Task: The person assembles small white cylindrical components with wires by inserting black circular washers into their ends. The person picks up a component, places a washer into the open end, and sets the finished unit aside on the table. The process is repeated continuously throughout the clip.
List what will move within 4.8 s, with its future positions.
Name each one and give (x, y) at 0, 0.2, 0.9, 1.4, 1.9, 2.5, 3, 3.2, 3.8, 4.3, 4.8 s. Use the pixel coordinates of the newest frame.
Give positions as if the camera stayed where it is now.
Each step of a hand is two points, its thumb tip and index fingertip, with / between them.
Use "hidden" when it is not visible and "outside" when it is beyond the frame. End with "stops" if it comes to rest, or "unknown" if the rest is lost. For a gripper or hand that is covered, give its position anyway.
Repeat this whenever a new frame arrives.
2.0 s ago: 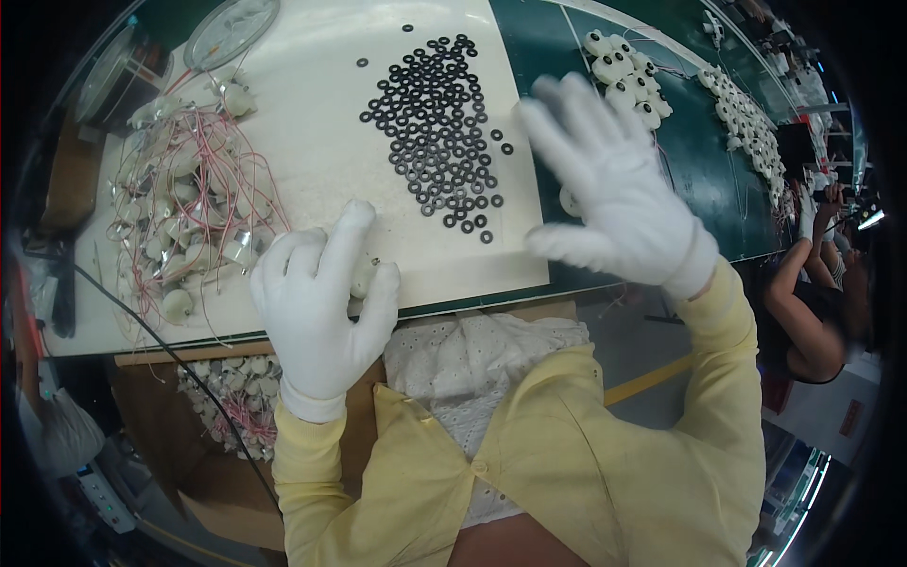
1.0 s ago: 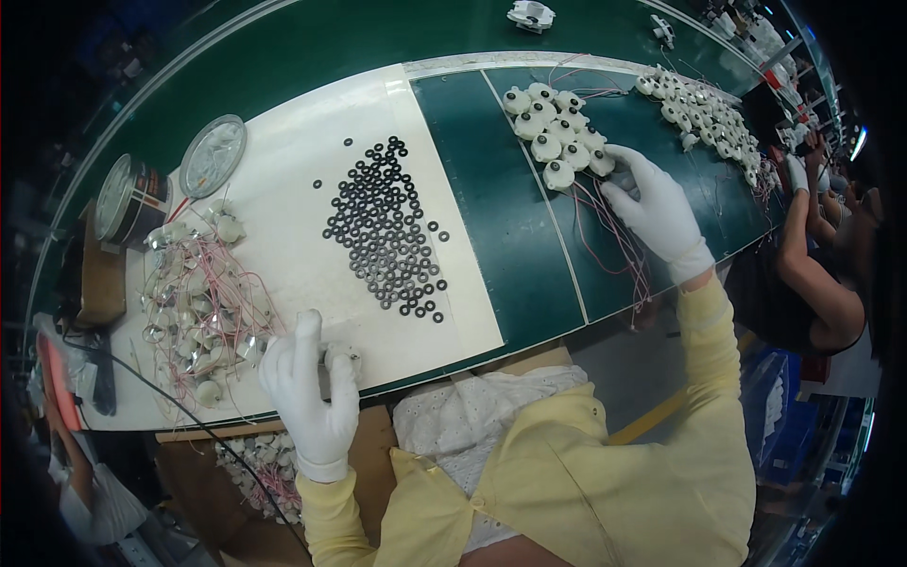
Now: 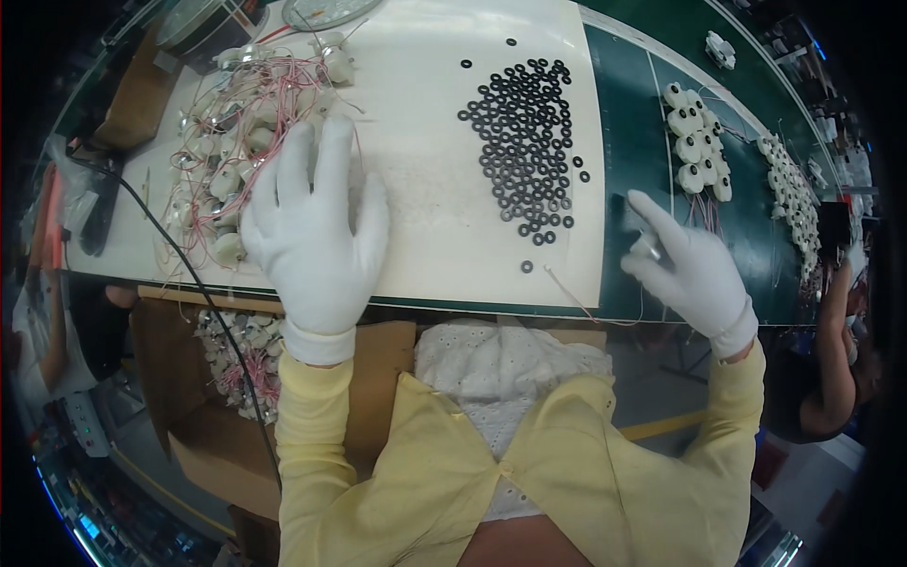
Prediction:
white cylindrical component with wires: (649, 248) (639, 217) (618, 259) (548, 271) (584, 294) (658, 227) (695, 233) (750, 173) (717, 140) stops
white cylindrical component with wires: hidden hidden hidden (396, 210) (419, 251) (428, 265) (415, 265) (412, 269) (409, 266) (476, 288) (710, 280)
black washer: (527, 266) (527, 266) (527, 266) (536, 264) (596, 241) (650, 220) (730, 180) (753, 167) (716, 134) hidden hidden
left hand: (363, 179)/(347, 122) (355, 166)/(353, 116) (373, 217)/(367, 160) (394, 206)/(386, 139) (446, 258)/(444, 193) (421, 259)/(424, 191) (412, 259)/(407, 195) (414, 260)/(403, 196) (415, 263)/(399, 201) (504, 292)/(465, 167) (331, 25)/(308, 20)
right hand: (632, 265)/(631, 203) (627, 233)/(627, 181) (626, 256)/(611, 225) (554, 282)/(553, 248) (581, 296)/(583, 271) (669, 219)/(666, 203) (686, 236)/(695, 205) (742, 187)/(737, 148) (731, 150)/(726, 132) (446, 293)/(472, 191) (720, 289)/(680, 192)

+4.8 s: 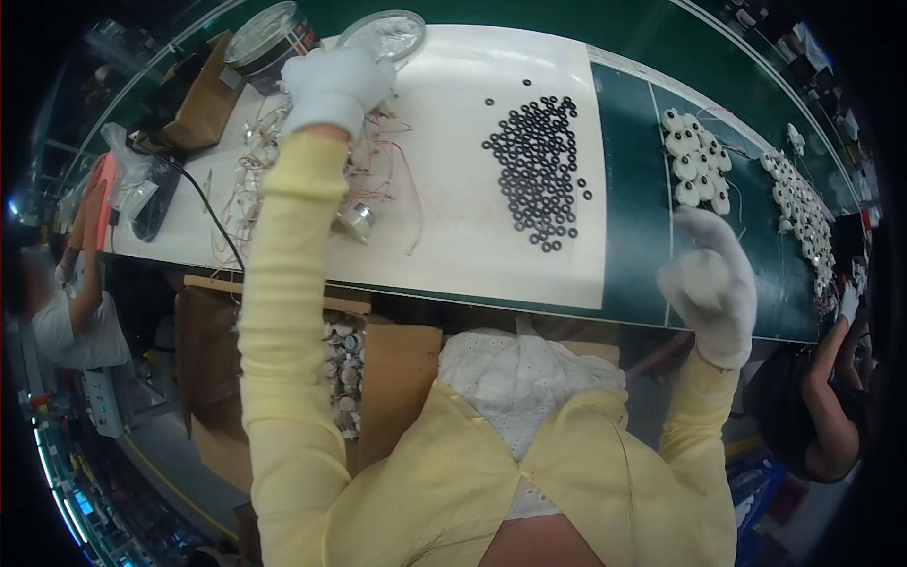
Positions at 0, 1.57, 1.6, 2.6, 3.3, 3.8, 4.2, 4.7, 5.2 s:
white cylindrical component with wires: (701, 276) (626, 228) (626, 229) (677, 247) (709, 213) stops
white cylindrical component with wires: hidden (417, 231) (418, 229) (425, 236) (419, 243) (590, 255) (660, 275) (629, 226) (616, 236)
white cylindrical component with wires: (354, 220) (354, 220) (354, 220) (354, 220) (354, 220) (354, 220) (358, 212) (371, 210) (392, 221)
black washer: hidden (614, 230) (613, 230) (681, 239) (715, 207) stops
left hand: (380, 64)/(360, 57) (440, 242)/(454, 190) (442, 239)/(457, 191) (437, 230)/(439, 180) (438, 252)/(419, 185) (499, 295)/(486, 205) (350, 229)/(343, 195) (395, 215)/(395, 189) (408, 230)/(404, 198)
right hand: (705, 278)/(671, 202) (631, 234)/(625, 216) (632, 235)/(626, 217) (660, 260)/(674, 230) (669, 271)/(680, 235) (613, 289)/(573, 174) (657, 297)/(652, 223) (643, 232)/(621, 195) (610, 244)/(608, 215)

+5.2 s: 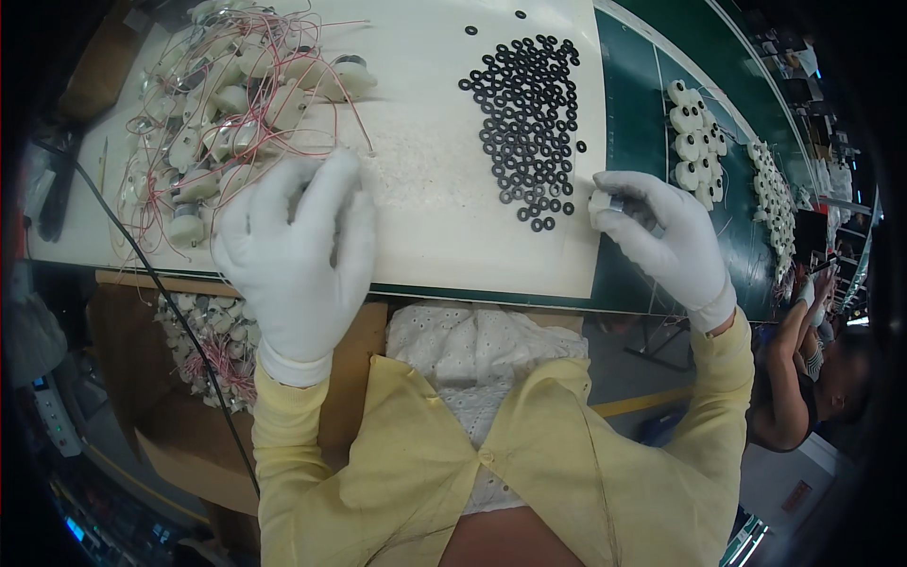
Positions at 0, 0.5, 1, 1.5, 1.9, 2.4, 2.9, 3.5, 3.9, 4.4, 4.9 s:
white cylindrical component with wires: (605, 210) (596, 216) (571, 217) (570, 231) (629, 221) (678, 224) (732, 176) (723, 169) stops
white cylindrical component with wires: (327, 188) (354, 200) (370, 212) (369, 212) (361, 211) (345, 220) (336, 224) (334, 224) (336, 224) (384, 306) (666, 312)
black washer: (568, 208) (568, 208) (563, 211) (604, 212) (631, 214) (676, 218) hidden hidden hidden hidden hidden
left hand: (348, 196)/(344, 154) (370, 208)/(347, 161) (378, 219)/(361, 168) (380, 216)/(361, 166) (374, 215)/(356, 168) (351, 219)/(339, 166) (353, 228)/(334, 175) (348, 229)/(334, 176) (351, 223)/(337, 177) (411, 302)/(396, 228) (428, 91)/(443, 40)
right hand: (601, 221)/(599, 183) (606, 230)/(595, 183) (579, 236)/(584, 194) (574, 236)/(579, 211) (652, 219)/(645, 185) (657, 241)/(662, 193) (719, 188)/(724, 141) (718, 189)/(719, 184) (719, 197)/(714, 182) (533, 320)/(531, 307) (662, 341)/(618, 254)

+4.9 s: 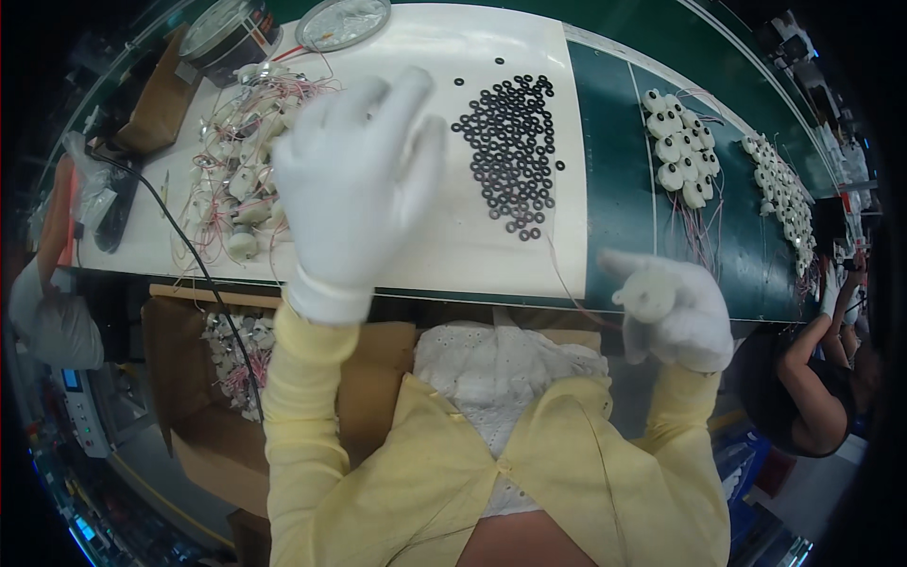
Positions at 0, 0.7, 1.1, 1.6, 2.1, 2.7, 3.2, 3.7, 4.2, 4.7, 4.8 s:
white cylindrical component with wires: (648, 295) (615, 228) (594, 176) (579, 169) (594, 217) (638, 244) (727, 219) (718, 192) stops
white cylindrical component with wires: hidden hidden hidden hidden hidden hidden hidden hidden (393, 245) (562, 318) (648, 311)
black washer: (560, 166) (560, 166) (560, 166) (562, 167) (606, 199) (648, 236) (733, 215) (717, 190) hidden hidden hidden
left hand: (424, 135)/(430, 94) (424, 222)/(415, 183) (424, 210)/(419, 185) (424, 215)/(422, 183) (421, 215)/(421, 182) (418, 215)/(416, 185) (404, 212)/(409, 184) (397, 214)/(404, 184) (393, 224)/(389, 177) (510, 296)/(526, 213) (473, 249)/(486, 181)
right hand: (646, 322)/(603, 254) (611, 239)/(609, 203) (599, 172)/(587, 158) (583, 179)/(580, 147) (591, 226)/(598, 206) (662, 240)/(668, 214) (707, 226)/(719, 194) (737, 198)/(738, 164) (721, 140)/(742, 112) (527, 365)/(537, 250) (654, 340)/(595, 222)

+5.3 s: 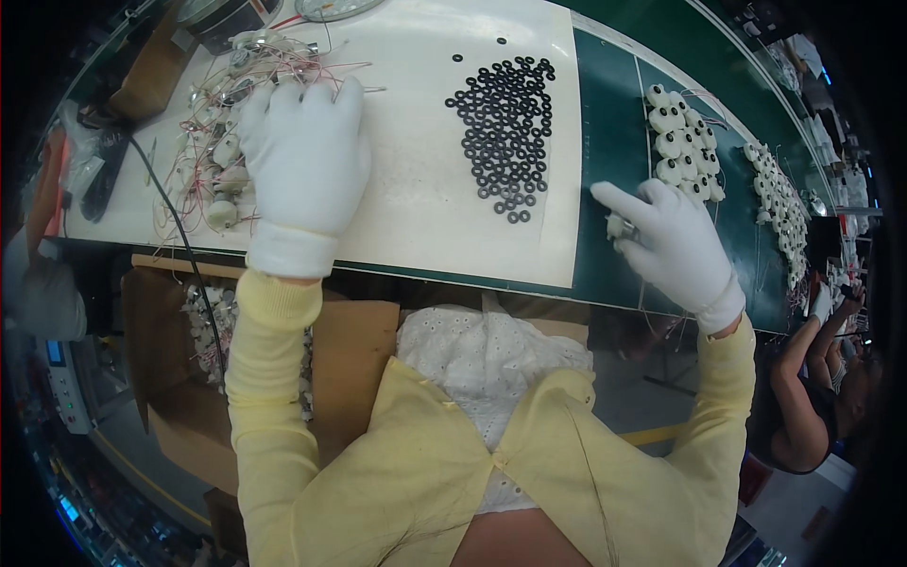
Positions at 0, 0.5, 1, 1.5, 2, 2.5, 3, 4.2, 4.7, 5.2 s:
white cylindrical component with wires: (619, 225) (599, 208) (582, 189) (573, 189) (564, 195) (670, 196) stops
white cylindrical component with wires: hidden hidden hidden hidden hidden (372, 206) (367, 206) (662, 255) (663, 259) (584, 224)
white cylindrical component with wires: hidden hidden hidden hidden hidden hidden hidden hidden (377, 148) (396, 223)
black washer: hidden hidden hidden (563, 194) (617, 190) (672, 189) stops
left hand: (348, 119)/(350, 95) (402, 234)/(418, 191) (392, 207)/(394, 160) (390, 204)/(396, 157) (392, 203)/(397, 159) (381, 205)/(378, 155) (375, 220)/(360, 158) (304, 16)/(280, 24) (386, 136)/(387, 109) (410, 217)/(402, 180)
right hand: (625, 243)/(606, 194) (584, 222)/(588, 166) (570, 203)/(559, 149) (571, 206)/(564, 172) (572, 212)/(561, 174) (630, 260)/(641, 217) (633, 246)/(676, 190) (688, 221)/(675, 232) (641, 263)/(617, 204) (584, 240)/(579, 191)

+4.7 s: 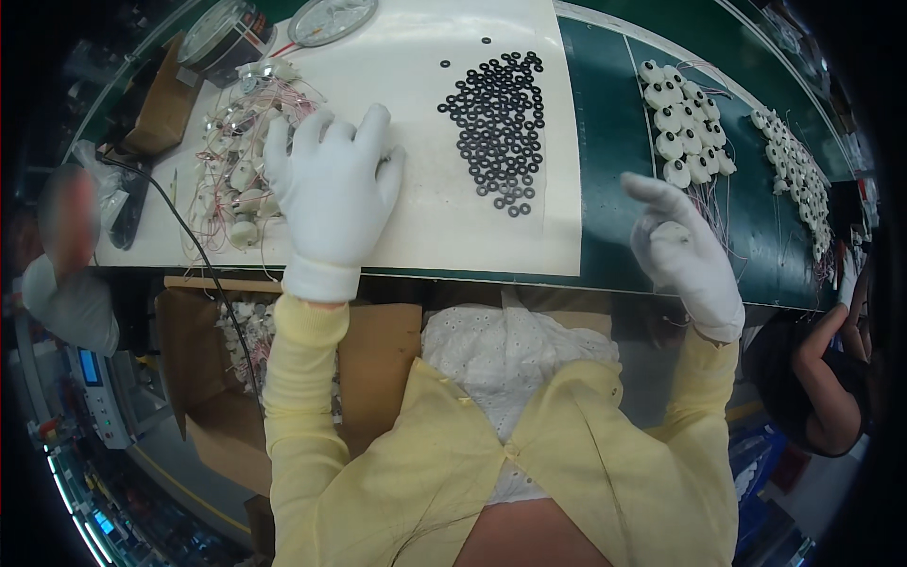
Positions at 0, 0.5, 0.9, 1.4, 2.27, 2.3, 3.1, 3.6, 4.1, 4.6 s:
white cylindrical component with wires: (670, 238) (590, 211) (576, 210) (556, 226) (627, 231) (627, 231) (687, 196) (694, 191) (694, 191) hidden
white cylindrical component with wires: (380, 159) (404, 227) (410, 233) (411, 233) (389, 234) (390, 233) (376, 243) (567, 277) (620, 228) (614, 217)
black washer: hidden hidden hidden (544, 219) (636, 224) (636, 224) (694, 189) (704, 177) hidden hidden
left hand: (388, 146)/(385, 121) (418, 220)/(406, 186) (422, 222)/(407, 186) (422, 223)/(409, 185) (410, 225)/(399, 188) (408, 224)/(399, 187) (391, 233)/(387, 189) (540, 273)/(549, 172) (349, 191)/(364, 154) (359, 181)/(364, 149)
right hand: (645, 244)/(620, 187) (592, 228)/(582, 178) (580, 226)/(568, 184) (568, 241)/(552, 208) (652, 225)/(653, 202) (641, 230)/(649, 202) (703, 221)/(703, 194) (524, 315)/(535, 212) (604, 238)/(604, 189) (571, 218)/(596, 171)

